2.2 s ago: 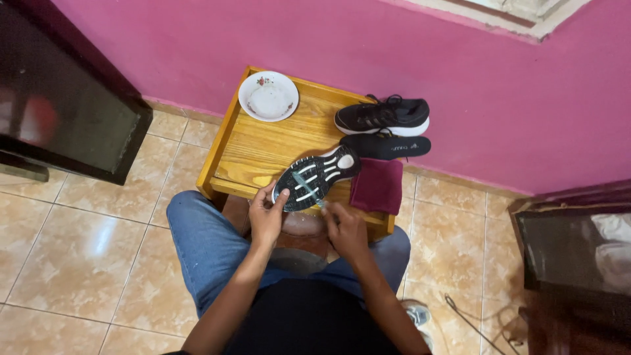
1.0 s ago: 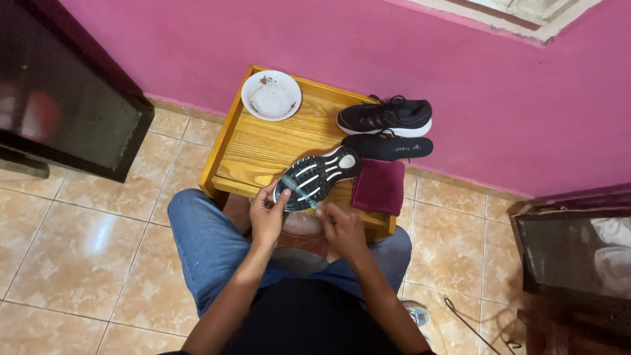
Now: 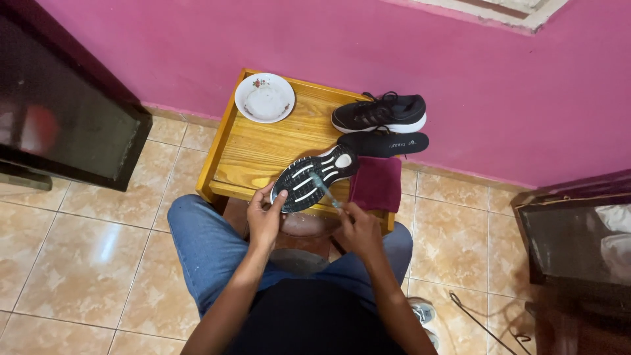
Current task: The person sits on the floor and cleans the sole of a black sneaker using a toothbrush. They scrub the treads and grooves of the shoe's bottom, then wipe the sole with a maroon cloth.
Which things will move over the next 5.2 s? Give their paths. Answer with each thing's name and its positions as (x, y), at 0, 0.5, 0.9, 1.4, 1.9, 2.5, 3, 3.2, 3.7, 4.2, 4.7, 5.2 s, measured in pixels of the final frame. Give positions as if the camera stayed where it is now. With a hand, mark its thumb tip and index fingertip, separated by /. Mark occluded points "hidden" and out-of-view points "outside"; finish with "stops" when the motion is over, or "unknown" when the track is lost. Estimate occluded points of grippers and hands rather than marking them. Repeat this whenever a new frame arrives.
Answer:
light blue toothbrush: (327, 193) (322, 195) (341, 185) (316, 189) (312, 195) (314, 201) (310, 201) (310, 199) (315, 208) (305, 216) stops
left hand: (287, 191)/(276, 183) (282, 192)/(270, 184) (284, 192)/(272, 183) (285, 192)/(273, 184) (280, 194)/(269, 187) (280, 194)/(269, 186) (279, 196)/(268, 187) (279, 195)/(268, 186) (279, 189)/(268, 183) (280, 190)/(269, 183) (274, 190)/(264, 185) (272, 194)/(262, 188)
right hand: (339, 213)/(338, 210) (335, 211)/(335, 210) (350, 204)/(348, 203) (324, 210)/(322, 199) (322, 214)/(317, 209) (329, 222)/(327, 214) (325, 218)/(321, 211) (326, 218)/(322, 209) (331, 227)/(327, 217) (324, 234)/(317, 227) (329, 230)/(325, 221) (327, 227)/(320, 219)

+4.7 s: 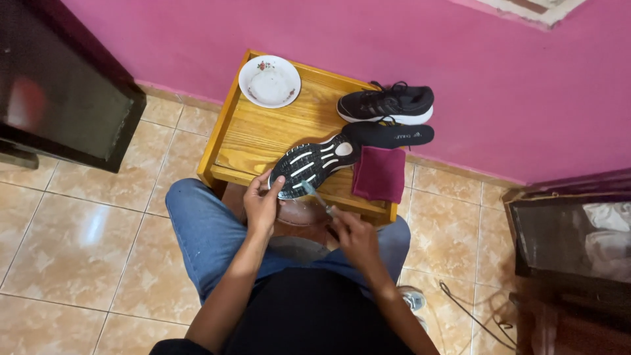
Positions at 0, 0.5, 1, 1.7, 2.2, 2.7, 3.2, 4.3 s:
black sneaker: (313, 166) (309, 168) (305, 171) (302, 166) (273, 160) (270, 160) (278, 155) (287, 163)
light blue toothbrush: (320, 201) (316, 201) (311, 190) (346, 181) (333, 133) (325, 125) stops
maroon cloth: (380, 174) (380, 174) (380, 174) (380, 174) (380, 174) (380, 174) (398, 167) (299, 146)
left hand: (281, 177)/(270, 171) (278, 181)/(268, 175) (279, 193)/(263, 180) (275, 190)/(270, 185) (245, 187)/(239, 181) (242, 190)/(239, 182) (259, 173)/(244, 165) (281, 179)/(257, 156)
right hand: (335, 220)/(331, 210) (333, 216)/(326, 208) (318, 207)/(315, 198) (350, 187)/(349, 180) (335, 152)/(335, 134) (336, 134)/(339, 124) (411, 167)/(414, 174) (300, 146)/(296, 134)

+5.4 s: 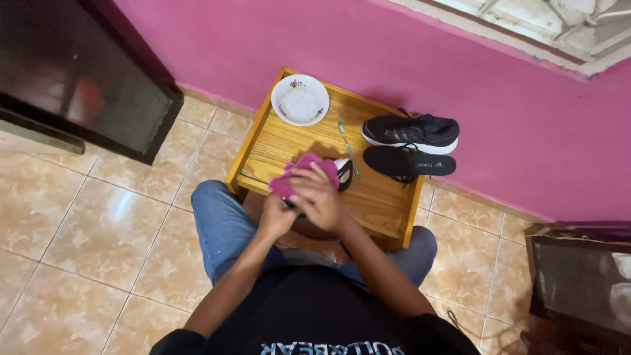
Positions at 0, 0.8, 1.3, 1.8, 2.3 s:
black sneaker: (315, 182) (312, 186) (309, 182) (308, 186) (300, 185)
maroon cloth: (303, 175) (322, 169) (305, 169) (308, 171) (316, 184)
left hand: (307, 205)/(301, 187) (310, 202)/(295, 173) (307, 196)/(294, 173) (309, 198)/(288, 168) (301, 199)/(281, 170)
right hand: (286, 197)/(283, 192) (318, 181)/(315, 171) (294, 195)/(289, 180) (301, 192)/(295, 183) (315, 182)/(308, 173)

